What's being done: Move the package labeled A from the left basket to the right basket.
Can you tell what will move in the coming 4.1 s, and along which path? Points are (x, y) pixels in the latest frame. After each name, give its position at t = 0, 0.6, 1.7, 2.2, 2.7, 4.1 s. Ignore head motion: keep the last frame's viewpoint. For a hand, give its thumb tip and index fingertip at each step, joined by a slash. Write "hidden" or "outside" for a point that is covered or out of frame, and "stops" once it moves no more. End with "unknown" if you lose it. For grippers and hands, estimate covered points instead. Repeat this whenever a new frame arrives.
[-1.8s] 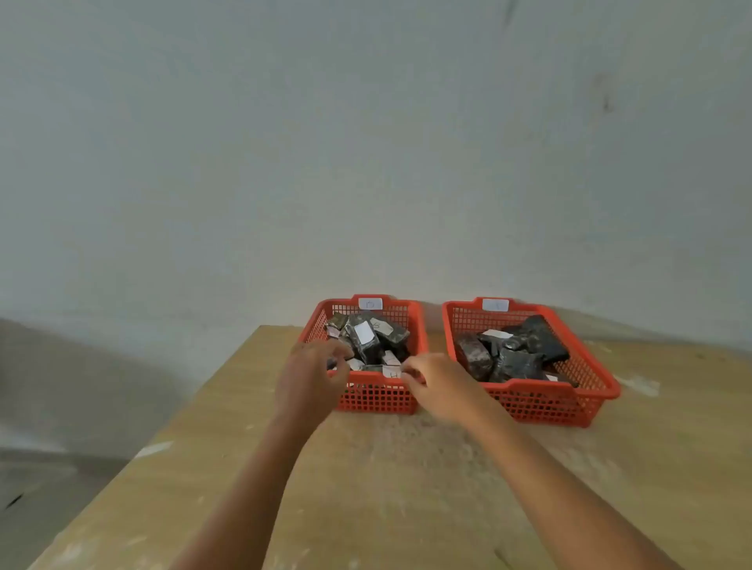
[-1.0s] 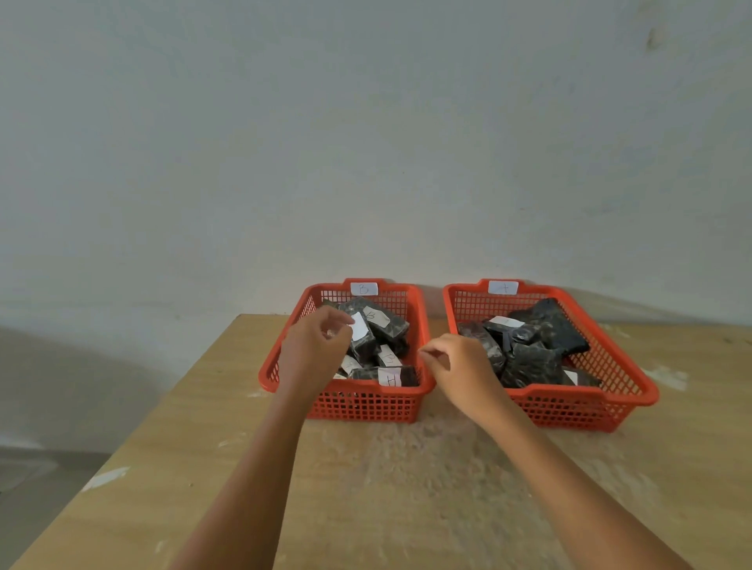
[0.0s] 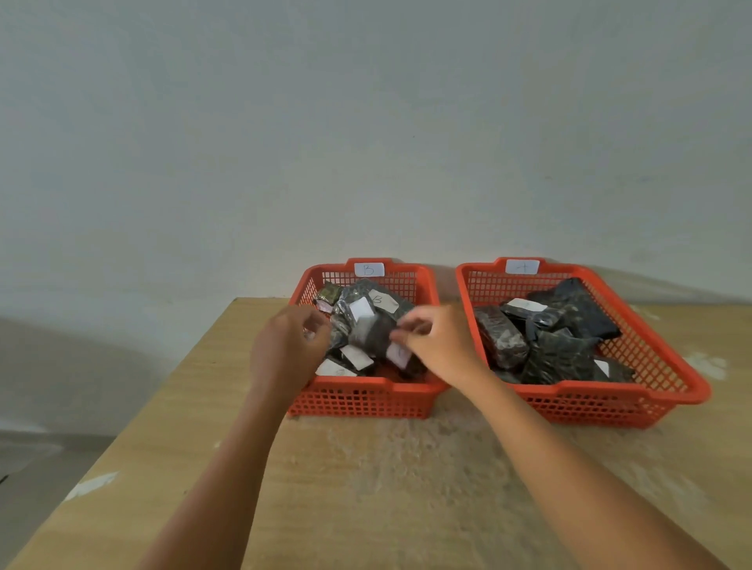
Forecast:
long black package labeled A: (389, 346) (499, 318) stops
small dark package labeled A: hidden hidden (331, 333) (334, 332) (322, 314) (546, 372)
left hand: (322, 325)/(325, 330) (342, 337)/(345, 343) (350, 367)/(311, 319) (327, 312)/(328, 297) (291, 319)/(304, 300) (366, 308)/(374, 295)
right hand: (392, 336)/(395, 331) (507, 287)/(508, 298) (400, 358)/(384, 351) (417, 354)/(388, 345) (410, 354)/(386, 344) (525, 336)/(509, 332)

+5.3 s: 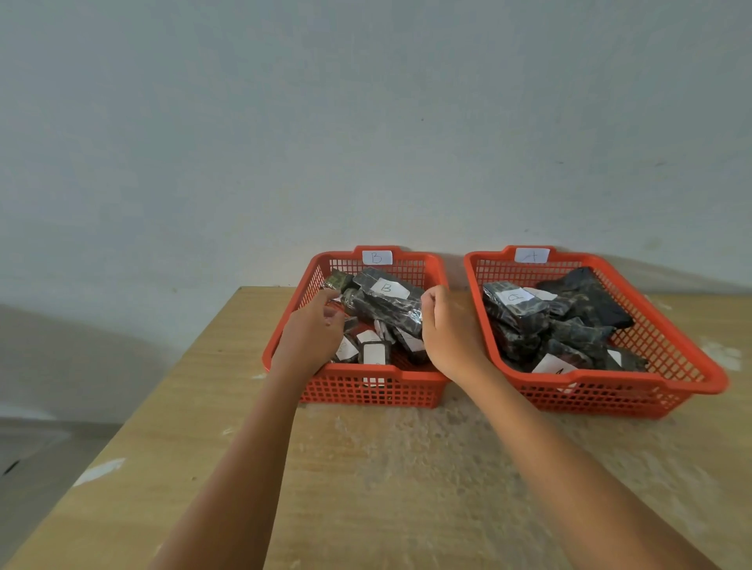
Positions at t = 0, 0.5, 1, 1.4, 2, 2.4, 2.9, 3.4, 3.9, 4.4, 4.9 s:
black block package labeled A: (383, 309) (374, 310) (447, 219) (504, 236) (514, 267) stops
slim dark package with white label: hidden hidden (386, 326) (386, 326) (386, 326) (386, 321) (386, 321) (386, 324) (414, 264) (467, 272) (514, 279)
small dark box package labeled B: hidden hidden (364, 300) (364, 300) (364, 300) (364, 300) (369, 301) (361, 294) (361, 272) (385, 283) (379, 293)
left hand: (341, 311)/(339, 287) (349, 300)/(346, 292) (362, 307)/(359, 286) (371, 323)/(375, 319) (348, 315)/(355, 314) (338, 333)/(353, 303) (362, 312)/(378, 284) (361, 291)/(362, 274) (362, 255)/(352, 257) (385, 271)/(384, 277) (360, 263)/(367, 291)
right hand: (427, 295)/(422, 308) (412, 290)/(405, 300) (463, 229)/(474, 250) (515, 240)/(537, 249) (448, 277)/(440, 267) (378, 335)/(390, 307) (392, 329)/(409, 295) (387, 331)/(400, 326) (426, 267)/(422, 257) (506, 264)/(503, 248) (388, 281)/(394, 293)

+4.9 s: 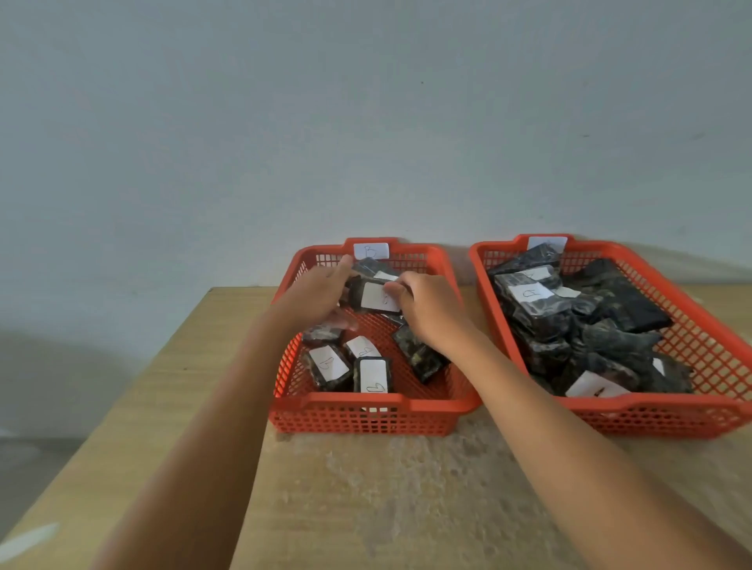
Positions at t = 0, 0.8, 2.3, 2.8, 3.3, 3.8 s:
small dark box package labeled B: (375, 296) (368, 324) stops
narrow camouflage package labeled B: (419, 353) (419, 353) (419, 353) (410, 338) (413, 357) hidden
small flat package labeled B: (323, 333) (327, 313) (317, 343) stops
left hand: (350, 260)/(359, 293) (305, 315)/(318, 293) (291, 309)/(326, 295) (288, 312)/(324, 294) (314, 299)/(331, 287) (514, 311)/(524, 279)
right hand: (384, 281)/(392, 295) (395, 276)/(408, 322) (414, 314)/(397, 314) (428, 334)/(394, 308) (393, 336)/(386, 330) (575, 287)/(554, 284)

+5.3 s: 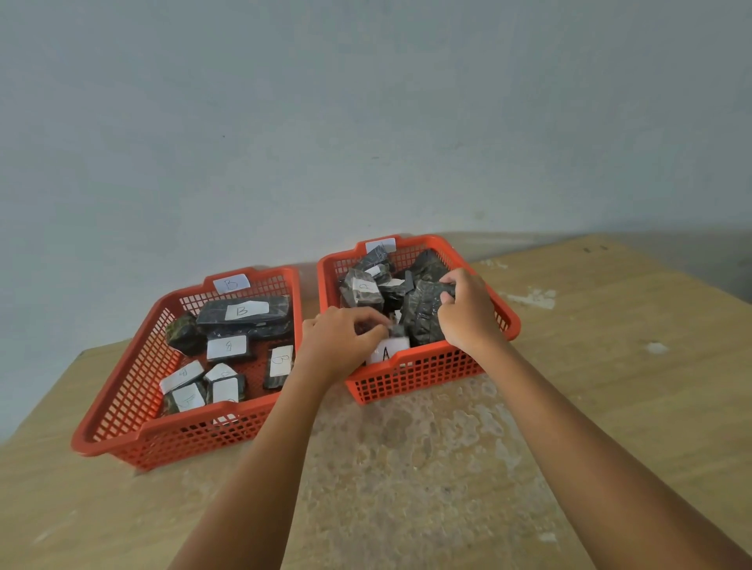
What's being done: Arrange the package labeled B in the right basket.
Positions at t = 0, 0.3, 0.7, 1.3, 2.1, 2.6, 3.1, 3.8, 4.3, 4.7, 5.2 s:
long black package labeled A: (362, 288) (362, 288) (362, 288) (362, 288) (362, 288) (362, 288) (362, 288) (362, 288) (375, 293) (380, 284) (380, 285)
wide crinkled black pouch labeled B: (427, 309) (439, 291) (439, 296) (437, 292) (437, 298) (436, 305) stops
small olive package with white label: hidden (406, 323) (406, 323) (406, 320) (269, 328) (273, 348) (277, 369) stops
left hand: (384, 318)/(389, 320) (360, 308)/(371, 292) (376, 318)/(382, 300) (401, 326)/(392, 315) (266, 353)/(266, 330) (327, 315)/(340, 305) (346, 332)/(362, 296) (342, 342)/(360, 296) (370, 359)/(344, 332) (364, 325)/(349, 297) (363, 306)/(350, 294)
right hand: (448, 295)/(443, 278) (471, 273)/(473, 272) (464, 273)/(476, 276) (461, 316)/(436, 287) (388, 320)/(391, 319) (367, 349)/(370, 324) (366, 359)/(367, 319) (407, 312)/(406, 307) (407, 297)/(393, 297) (400, 290)/(399, 294) (403, 300)/(404, 297)

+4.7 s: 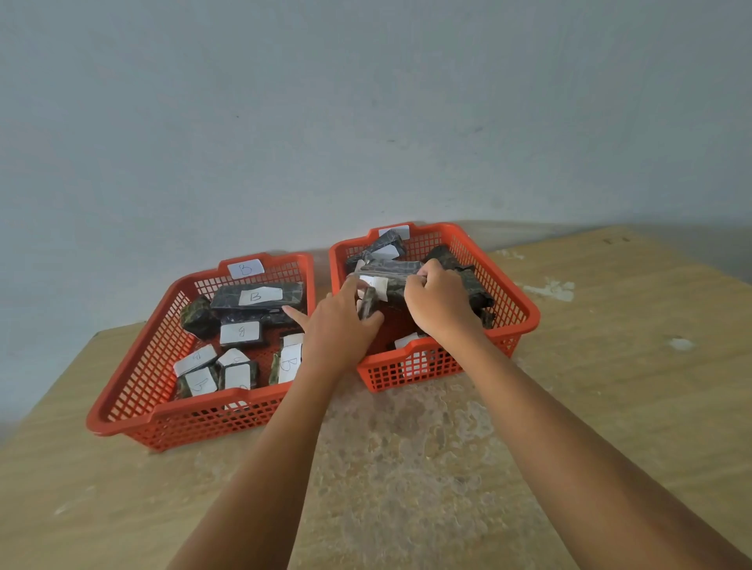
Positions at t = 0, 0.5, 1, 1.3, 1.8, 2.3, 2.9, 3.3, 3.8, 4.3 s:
long black package labeled A: (394, 271) (394, 272) (397, 274) (398, 273) (394, 274) (390, 284) (390, 284) (390, 284) (414, 268) (385, 285)
wide crinkled black pouch labeled B: (471, 289) (471, 289) (471, 289) (471, 289) (471, 289) (471, 289) (471, 289) (426, 270) (434, 300) (430, 283)
yellowish wrapped package labeled B: (367, 302) (364, 291) (355, 292) (355, 292) (352, 293) (281, 345) (280, 330) stops
left hand: (377, 312)/(362, 283) (378, 293)/(364, 280) (388, 276)/(352, 257) (373, 270)/(374, 273) (375, 271)/(372, 292) (298, 313)/(295, 312) (358, 253)/(383, 235) (354, 243)/(355, 243) (402, 258)/(401, 255) (388, 247)/(382, 263)
right hand: (415, 277)/(413, 282) (419, 287)/(419, 285) (417, 289)/(421, 280) (419, 290)/(421, 283) (419, 289)/(421, 280) (402, 311)/(415, 322) (450, 255)/(442, 243) (390, 301)/(403, 277) (445, 236)/(454, 271) (410, 300)/(431, 272)

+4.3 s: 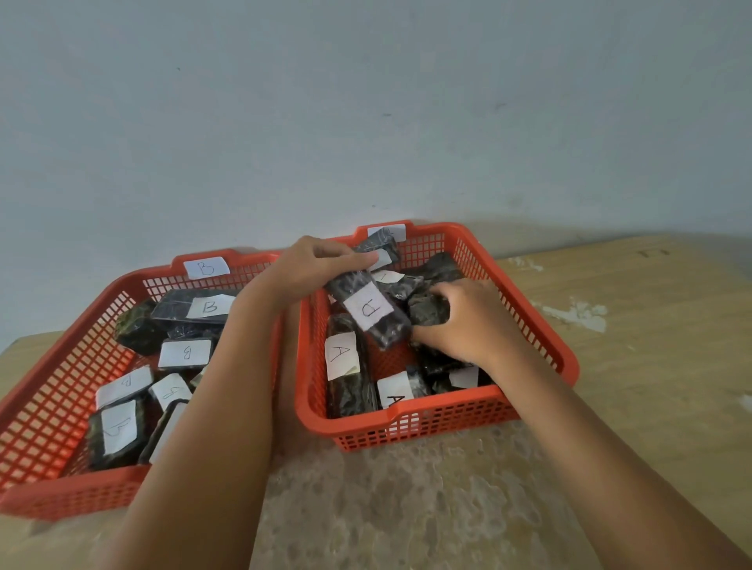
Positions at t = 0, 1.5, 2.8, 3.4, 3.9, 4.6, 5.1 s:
long black package labeled A: (369, 308) (390, 327) stops
wide crinkled black pouch labeled B: (429, 308) (385, 240) (387, 241) (146, 323) hidden hidden (193, 373)
dark wrapped package labeled B: hidden (440, 297) (439, 326) (427, 328) (429, 327) (193, 399) (174, 423)
left hand: (376, 257)/(368, 276) (379, 248)/(370, 237) (383, 210)/(376, 243) (173, 326)/(133, 314) (219, 368)/(188, 298) (108, 359)/(128, 315) (311, 331)/(327, 294)
right hand: (402, 326)/(431, 287) (449, 318)/(433, 298) (418, 256)/(429, 246) (448, 337)/(439, 312) (443, 339)/(438, 330) (178, 408)/(179, 388) (478, 329)/(458, 310)

